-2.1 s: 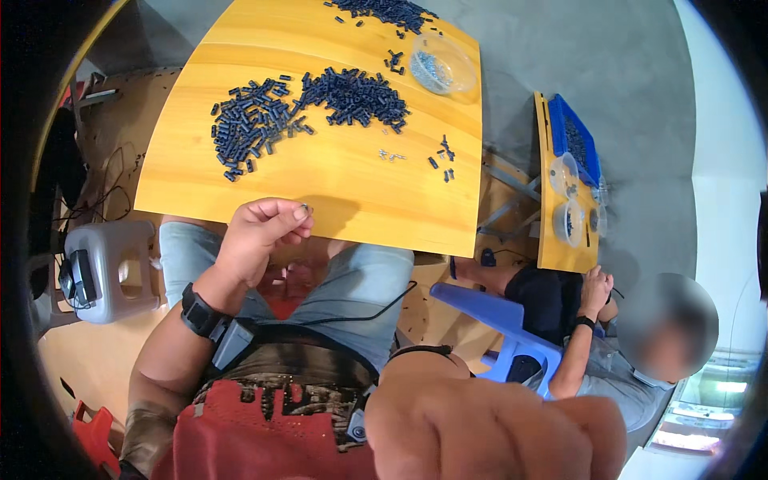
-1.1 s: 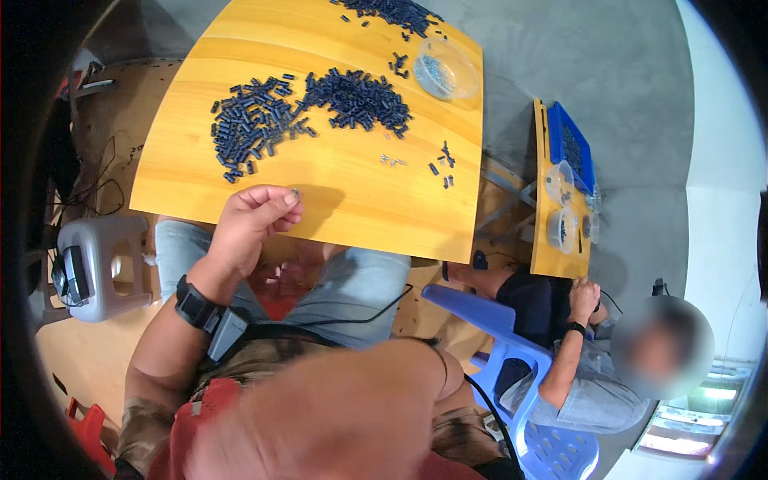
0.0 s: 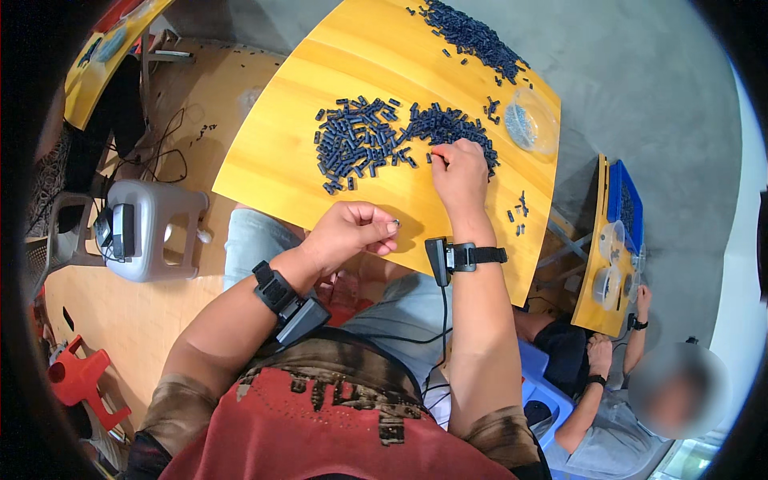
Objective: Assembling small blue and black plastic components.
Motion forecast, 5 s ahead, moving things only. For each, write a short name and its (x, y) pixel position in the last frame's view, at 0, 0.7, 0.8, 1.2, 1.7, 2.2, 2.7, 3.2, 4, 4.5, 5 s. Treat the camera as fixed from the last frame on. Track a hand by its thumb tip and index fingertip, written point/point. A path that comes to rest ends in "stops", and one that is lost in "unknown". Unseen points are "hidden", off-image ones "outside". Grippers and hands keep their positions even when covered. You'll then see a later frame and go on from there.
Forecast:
small black plastic insert: (396, 221) (395, 220) (396, 220) (395, 222) (398, 226) (406, 247) (407, 262) stops
tiny metal spring: hidden hidden hidden hidden hidden (421, 235) (413, 261) (409, 257) stops
left hand: (391, 227)/(393, 230) (391, 226)/(394, 229) (391, 226)/(394, 229) (387, 229)/(392, 230) (391, 233)/(395, 233) (398, 256)/(402, 253) (398, 270)/(402, 265) (396, 264)/(400, 261) stops
right hand: (438, 159)/(437, 154) (436, 181)/(440, 178) (435, 187)/(439, 185) (428, 207)/(430, 202) (422, 227)/(421, 222) (424, 241)/(423, 230) (420, 261)/(421, 252) (414, 258)/(417, 251) (412, 254)/(416, 249) (410, 257)/(414, 255) (411, 256)/(416, 257)

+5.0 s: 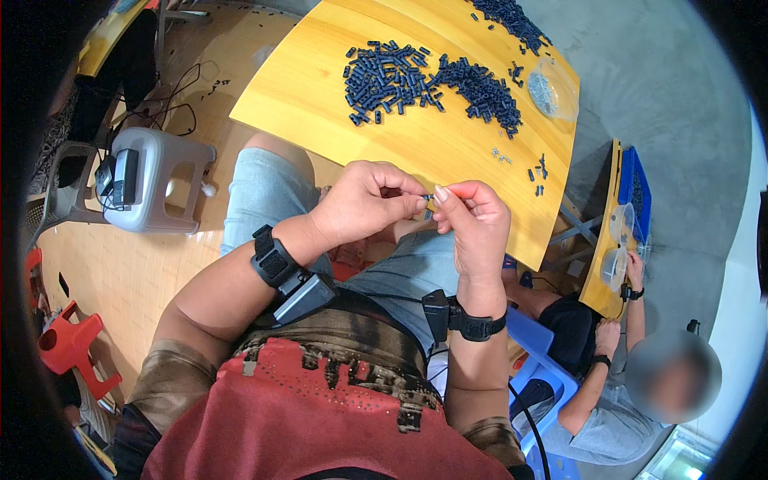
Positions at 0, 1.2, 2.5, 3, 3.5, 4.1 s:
small black plastic insert: (427, 197) (421, 192) (418, 198) (411, 211) (406, 220) hidden
left hand: (420, 205)/(420, 202) (414, 197)/(411, 195) (413, 205)/(415, 204) (403, 210)/(409, 215) (402, 228)/(403, 229) (387, 244)/(390, 249)
right hand: (437, 192)/(442, 195) (429, 186)/(431, 191) (427, 193)/(432, 198) (421, 203)/(425, 209) (414, 212)/(417, 218) (396, 230)/(396, 235)

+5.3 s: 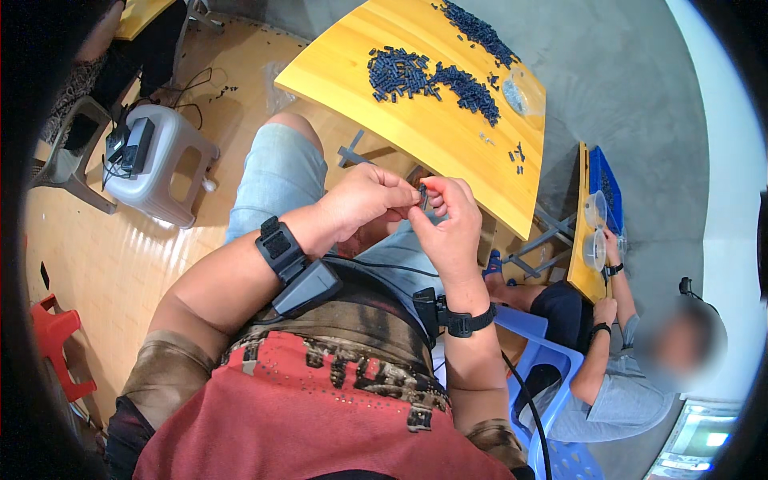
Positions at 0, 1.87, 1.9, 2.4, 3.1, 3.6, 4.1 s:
small black plastic insert: (421, 190) (415, 170) (414, 169) (414, 171) hidden hidden hidden
left hand: (413, 198)/(415, 204) (413, 173)/(416, 183) (413, 172)/(415, 183) (413, 175)/(415, 185) (410, 174)/(417, 181) (409, 171)/(413, 178) (409, 160)/(418, 185)
right hand: (417, 210)/(425, 184) (416, 183)/(427, 168) (416, 182)/(426, 168) (416, 183)/(428, 161) (418, 183)/(427, 157) (415, 178)/(426, 153) (420, 194)/(434, 180)

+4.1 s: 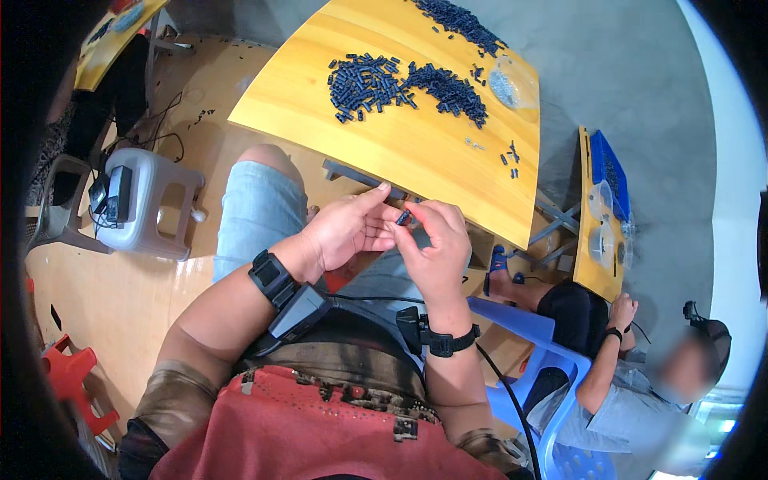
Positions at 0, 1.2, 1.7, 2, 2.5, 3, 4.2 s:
dark blue plastic housing: (403, 217) (418, 238) (467, 264) hidden hidden hidden hidden
left hand: (383, 190)/(396, 216) (401, 239)/(401, 249) (393, 244)/(394, 253) unknown
right hand: (397, 229)/(412, 212) (416, 252)/(428, 236) (458, 266)/(464, 264) (464, 260)/(465, 260) (472, 250)/(480, 252) (476, 197)/(481, 188) (403, 157)/(407, 151)

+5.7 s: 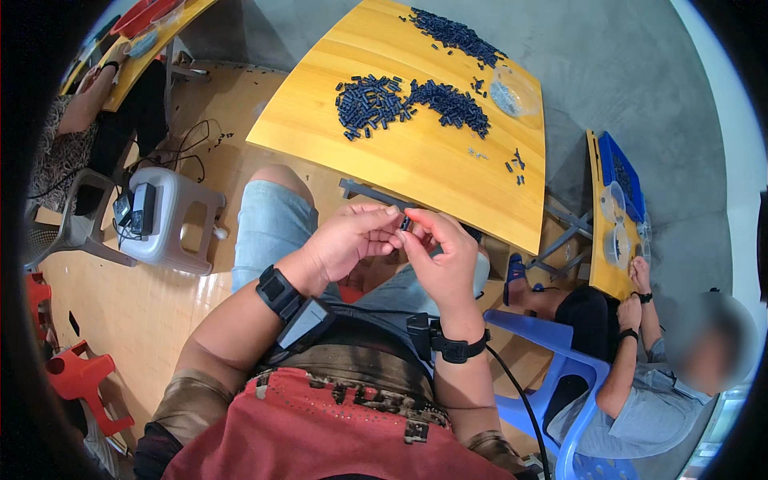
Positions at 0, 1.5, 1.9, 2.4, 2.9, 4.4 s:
small black plastic insert: (404, 223) (402, 227) (400, 226) (405, 224) (401, 222) (391, 215)
right hand: (404, 237)/(410, 219) (402, 242)/(407, 220) (406, 236)/(409, 227) (413, 231)/(414, 223) (399, 242)/(406, 221) (476, 144)/(478, 144)

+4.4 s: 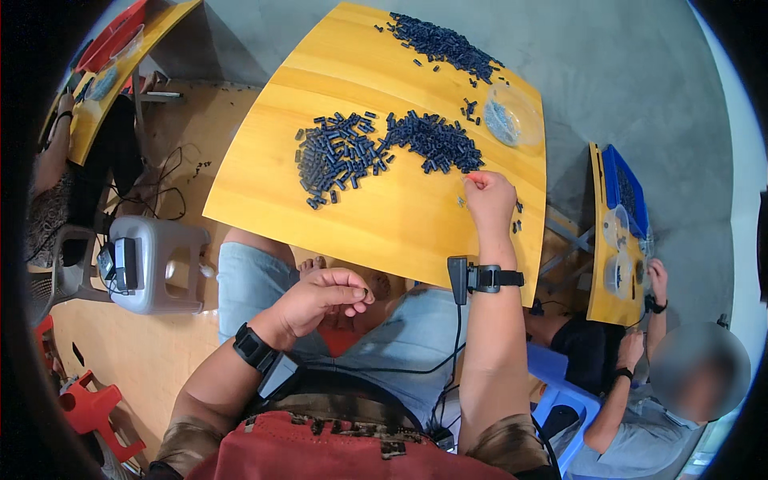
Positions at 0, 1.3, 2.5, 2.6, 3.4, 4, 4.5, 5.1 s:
small black plastic insert: (367, 292) hidden (383, 331) (385, 336) (387, 352) (385, 351) (381, 341) (380, 326)
tiny metal spring: hidden hidden (396, 326) (396, 329) (391, 348) (389, 348) hidden hidden
left hand: (357, 294)/(365, 296) (346, 302)/(351, 301) (373, 339)/(381, 333) (375, 344)/(382, 337) (379, 360)/(387, 354) (377, 355)/(384, 354) (375, 345)/(380, 345) (371, 315)/(377, 319)
right hand: (468, 184)/(470, 182) (365, 319)/(369, 315) (404, 331)/(403, 324) (405, 332)/(406, 326) (398, 352)/(399, 348) (397, 353)/(396, 348) (390, 344)/(390, 340) (375, 337)/(381, 316)

